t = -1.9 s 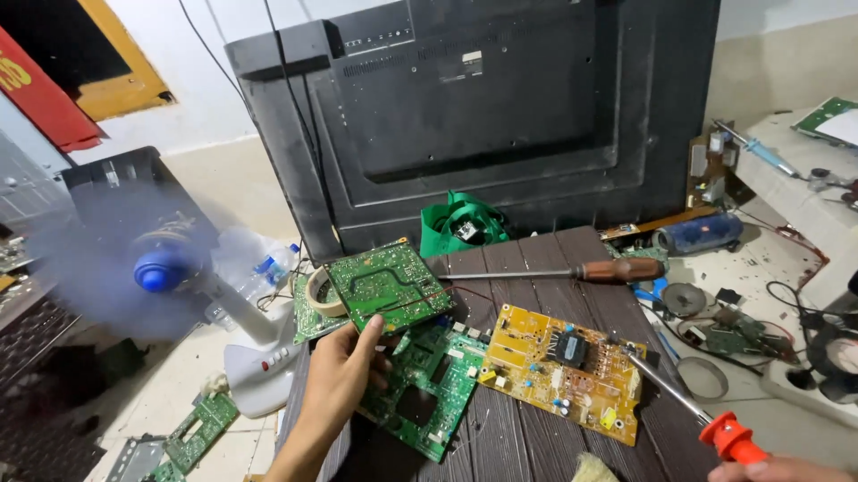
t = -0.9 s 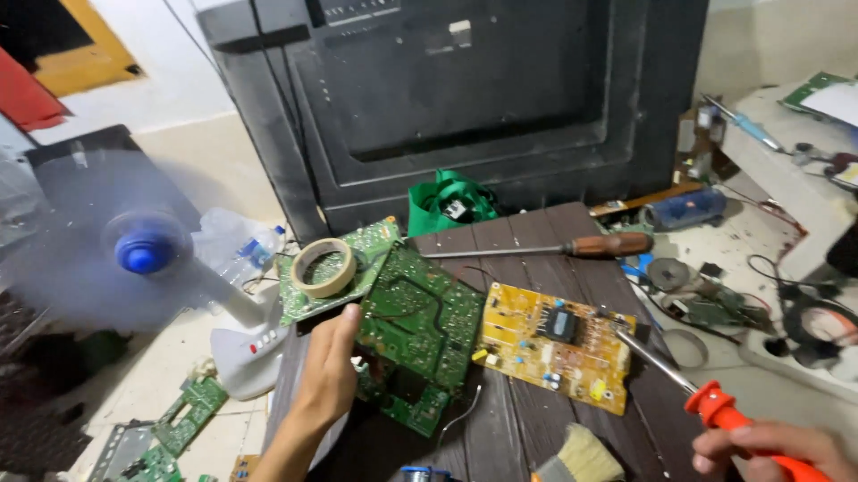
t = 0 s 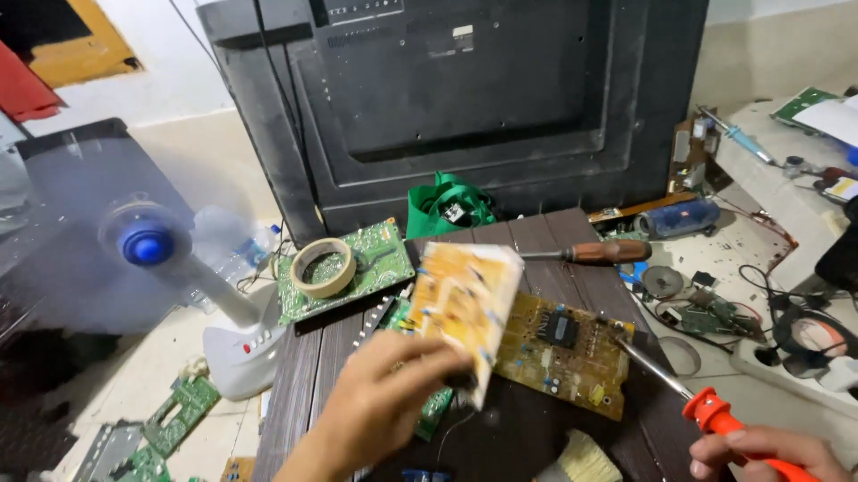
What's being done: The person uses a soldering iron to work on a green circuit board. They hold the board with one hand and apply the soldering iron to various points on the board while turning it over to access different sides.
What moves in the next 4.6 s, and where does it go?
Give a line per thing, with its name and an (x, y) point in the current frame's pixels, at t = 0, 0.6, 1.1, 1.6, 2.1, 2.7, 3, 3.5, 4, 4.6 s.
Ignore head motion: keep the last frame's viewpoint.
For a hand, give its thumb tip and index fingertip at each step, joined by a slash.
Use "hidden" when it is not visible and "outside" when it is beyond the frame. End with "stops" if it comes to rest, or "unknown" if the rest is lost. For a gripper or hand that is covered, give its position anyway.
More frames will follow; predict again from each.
orange soldering iron: (712, 412) (718, 422) (718, 420) (718, 419) (710, 409) (739, 407) (733, 401) (648, 310) (539, 259) (529, 269)
green circuit board with ports and cutouts: (399, 321) (399, 321) (399, 321) (399, 321) (399, 321) (399, 321) (399, 321) (416, 378) (391, 352) (370, 345)
yellow power board with black socket and green underside: (463, 315) (483, 354) (482, 352) (451, 299) (430, 264) (571, 324) (561, 296) (534, 294) stops
yellow circuit board with black transformer: (563, 352) (563, 352) (563, 352) (563, 352) (563, 352) (604, 382) (604, 340) (536, 359) stops
left hand: (432, 378)/(461, 362) (475, 425)/(501, 403) (476, 418)/(492, 403) (423, 374)/(424, 340) (393, 330)/(401, 301) (578, 427)/(626, 353) (604, 378)/(621, 297) (433, 376)/(360, 324) (413, 377)/(363, 303) (359, 351)/(329, 323)

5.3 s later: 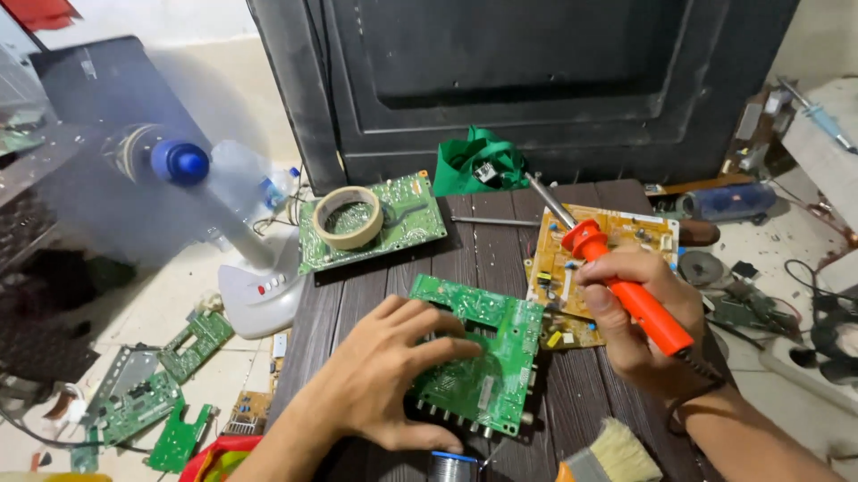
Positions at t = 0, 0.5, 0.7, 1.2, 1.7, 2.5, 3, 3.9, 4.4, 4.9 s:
orange soldering iron: (590, 244) (583, 268) (583, 267) (583, 265) (578, 267) (621, 234) (619, 238) (612, 244) stops
green circuit board with ports and cutouts: (476, 355) (466, 358) (463, 356) (463, 359) (457, 383) (467, 348) (488, 345) (453, 356) (451, 354) (459, 353)
left hand: (464, 452)/(480, 353) (446, 440)/(437, 275) (436, 436)/(420, 271) (434, 407)/(420, 278) (427, 394)/(409, 278) (427, 406)/(435, 426) (496, 451)/(520, 431) (378, 352)/(388, 335) (367, 360)/(368, 360) (394, 392)/(397, 379)
right hand: (595, 285)/(588, 276) (599, 298)/(596, 280) (599, 300)/(594, 283) (591, 300)/(592, 283) (586, 296)/(586, 282) (627, 273)/(630, 250) (627, 277)/(631, 257) stops

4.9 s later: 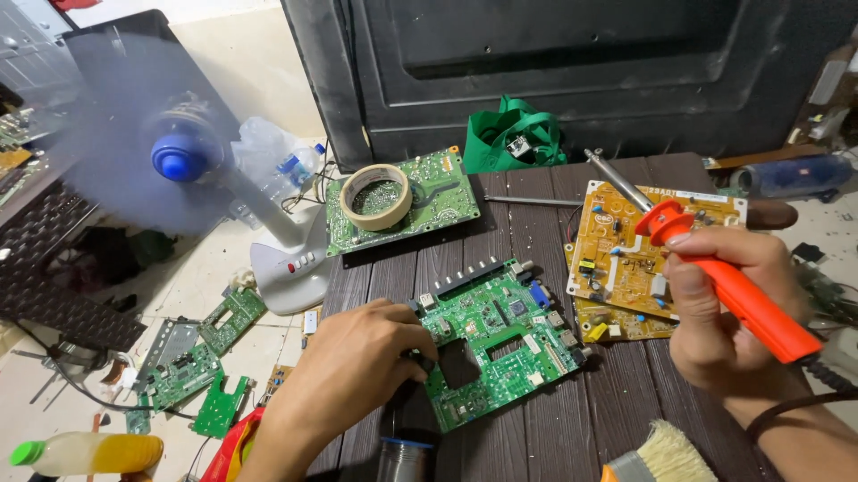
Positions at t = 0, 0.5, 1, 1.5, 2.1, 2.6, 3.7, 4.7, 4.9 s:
orange soldering iron: (670, 226) (679, 226) (672, 230) (589, 361) (575, 403) (580, 419) stops
green circuit board with ports and cutouts: (496, 343) (481, 276) (474, 269) (486, 263) (484, 237) (502, 234) stops
left hand: (424, 377)/(428, 364) (433, 316)/(439, 315) (416, 278)/(421, 301) (442, 286)/(451, 286) (462, 300)/(464, 296) (480, 312)/(483, 299) (487, 318)/(488, 303) (491, 321)/(487, 305) (492, 323)/(488, 303)
right hand: (689, 264)/(692, 241) (697, 267)/(698, 240) (689, 266)/(692, 244) (590, 438)/(589, 401) (568, 421)/(605, 437) (577, 423)/(658, 460) (577, 423)/(657, 456) (577, 420)/(660, 460) (570, 423)/(659, 460)

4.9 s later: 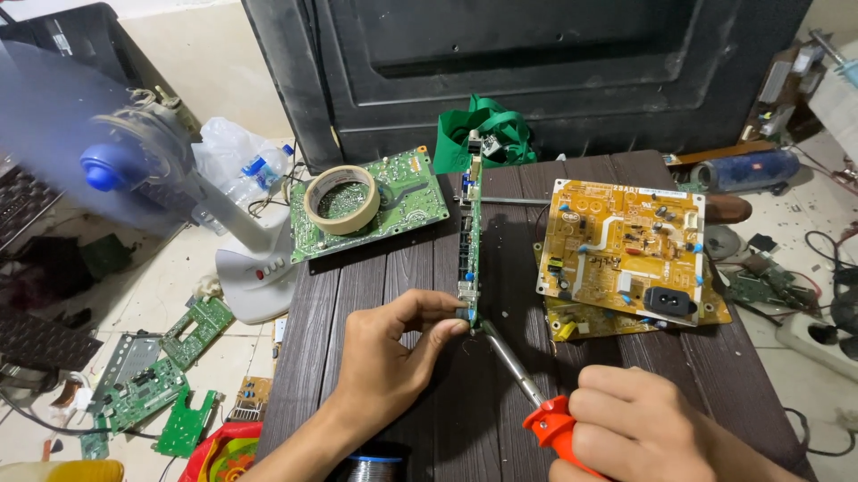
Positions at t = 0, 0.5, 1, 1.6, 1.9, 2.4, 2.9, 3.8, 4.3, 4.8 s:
orange soldering iron: (552, 423) (553, 423) (563, 413) (560, 415) (561, 420) (560, 418) (572, 411) (606, 365) (614, 364) (624, 360)
green circuit board with ports and cutouts: (472, 236) (473, 236) (478, 236) (478, 236) (479, 236) (475, 234) (484, 235) (481, 231) (480, 235) (491, 236)
right hand: (542, 427)/(630, 459) (547, 426)/(632, 463) (555, 436)/(589, 453) (552, 435)/(605, 461) (551, 418)/(654, 468) (554, 426)/(635, 470) (562, 456)/(595, 453) (647, 399)/(632, 409) (654, 399)/(640, 417) (672, 387)/(661, 396)

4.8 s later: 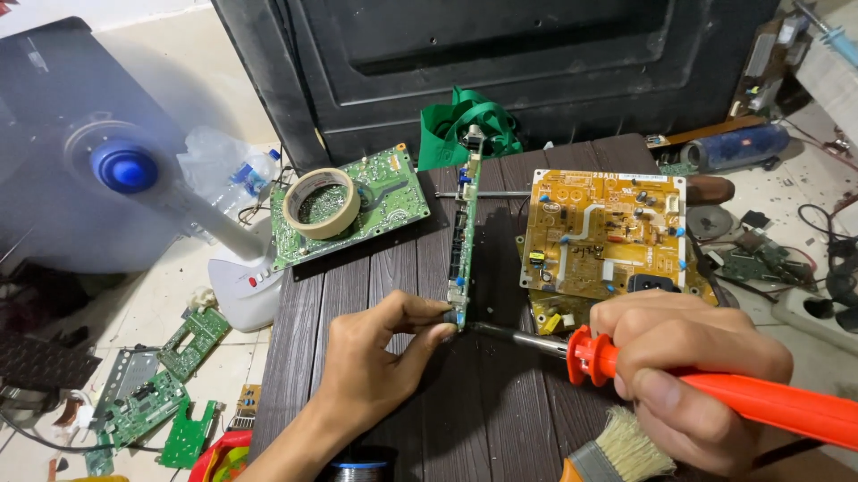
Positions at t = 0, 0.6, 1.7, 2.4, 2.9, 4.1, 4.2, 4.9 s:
orange soldering iron: (594, 356) (593, 350) (601, 324) (597, 328) (602, 330) (595, 337) (594, 340) (589, 360)
green circuit board with ports and cutouts: (465, 233) (474, 233) (496, 243) stops
right hand: (641, 383)/(632, 391) (646, 376)/(635, 382) (657, 304)/(631, 320) (652, 297)/(631, 332) (662, 305)/(639, 333) (649, 313)/(629, 351) (647, 314)/(634, 355) (642, 357)/(619, 379)

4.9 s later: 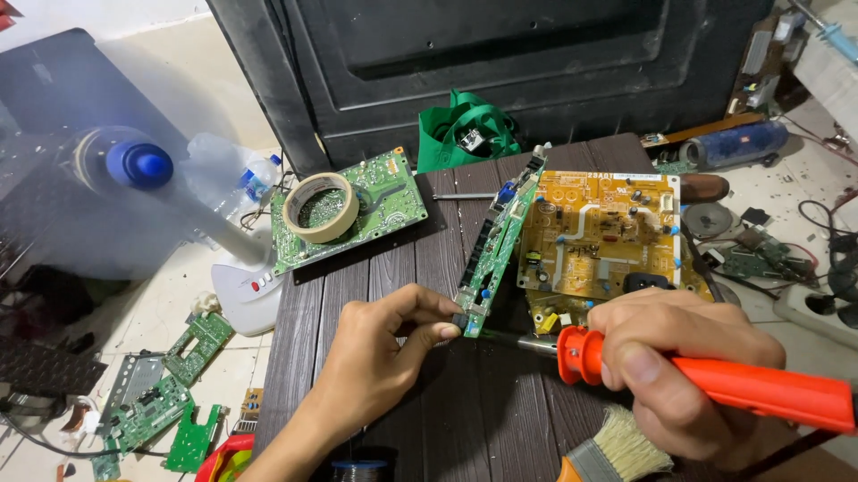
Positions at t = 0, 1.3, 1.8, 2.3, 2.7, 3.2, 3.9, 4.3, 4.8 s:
orange soldering iron: (583, 356) (580, 359) (576, 368) (585, 345) (595, 313) (590, 337) (587, 354) (585, 371) (598, 350)
right hand: (634, 352)/(614, 374) (631, 357)/(610, 375) (622, 394)/(625, 411) (636, 331)/(615, 356) (648, 276)/(633, 316) (643, 313)/(623, 348) (637, 357)/(614, 371) (628, 395)/(615, 410) (657, 342)/(634, 370)

